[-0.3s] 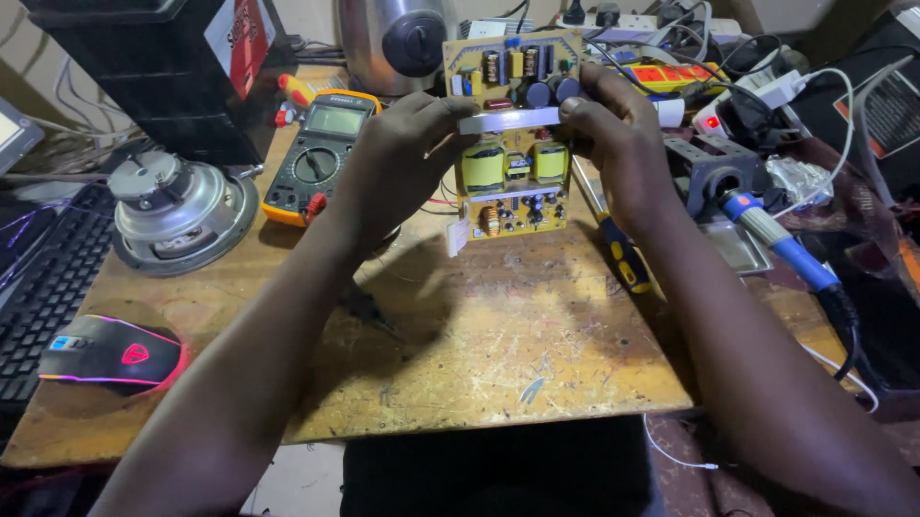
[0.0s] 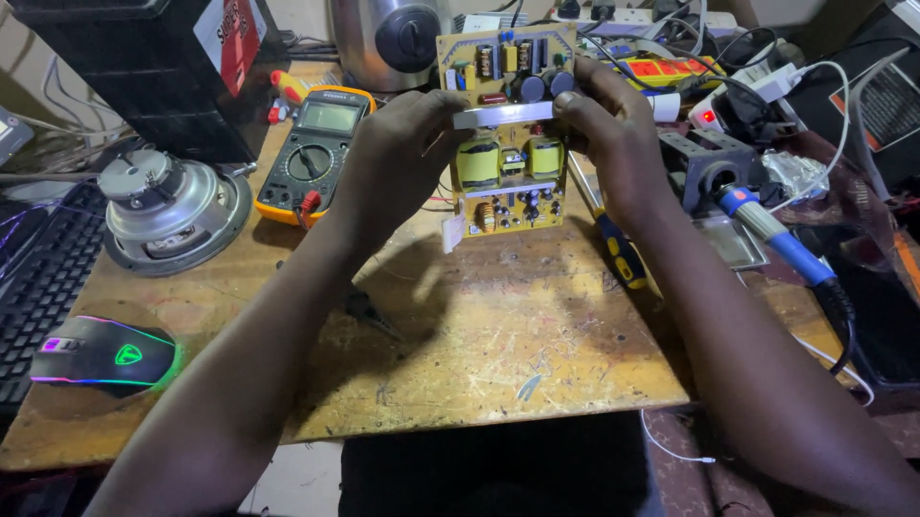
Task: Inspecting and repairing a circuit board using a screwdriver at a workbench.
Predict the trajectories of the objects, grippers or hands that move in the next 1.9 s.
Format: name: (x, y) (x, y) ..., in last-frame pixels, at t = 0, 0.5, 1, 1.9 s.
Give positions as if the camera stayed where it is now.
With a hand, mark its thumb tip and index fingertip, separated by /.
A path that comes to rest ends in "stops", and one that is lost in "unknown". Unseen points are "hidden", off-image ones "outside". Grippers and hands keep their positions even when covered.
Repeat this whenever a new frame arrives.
left hand: (471, 125)/(465, 113) (467, 134)/(471, 109) (464, 138)/(468, 110) (454, 145)/(464, 110)
right hand: (565, 98)/(568, 60) (557, 102)/(541, 82) (560, 102)/(551, 70) (555, 129)/(541, 74)

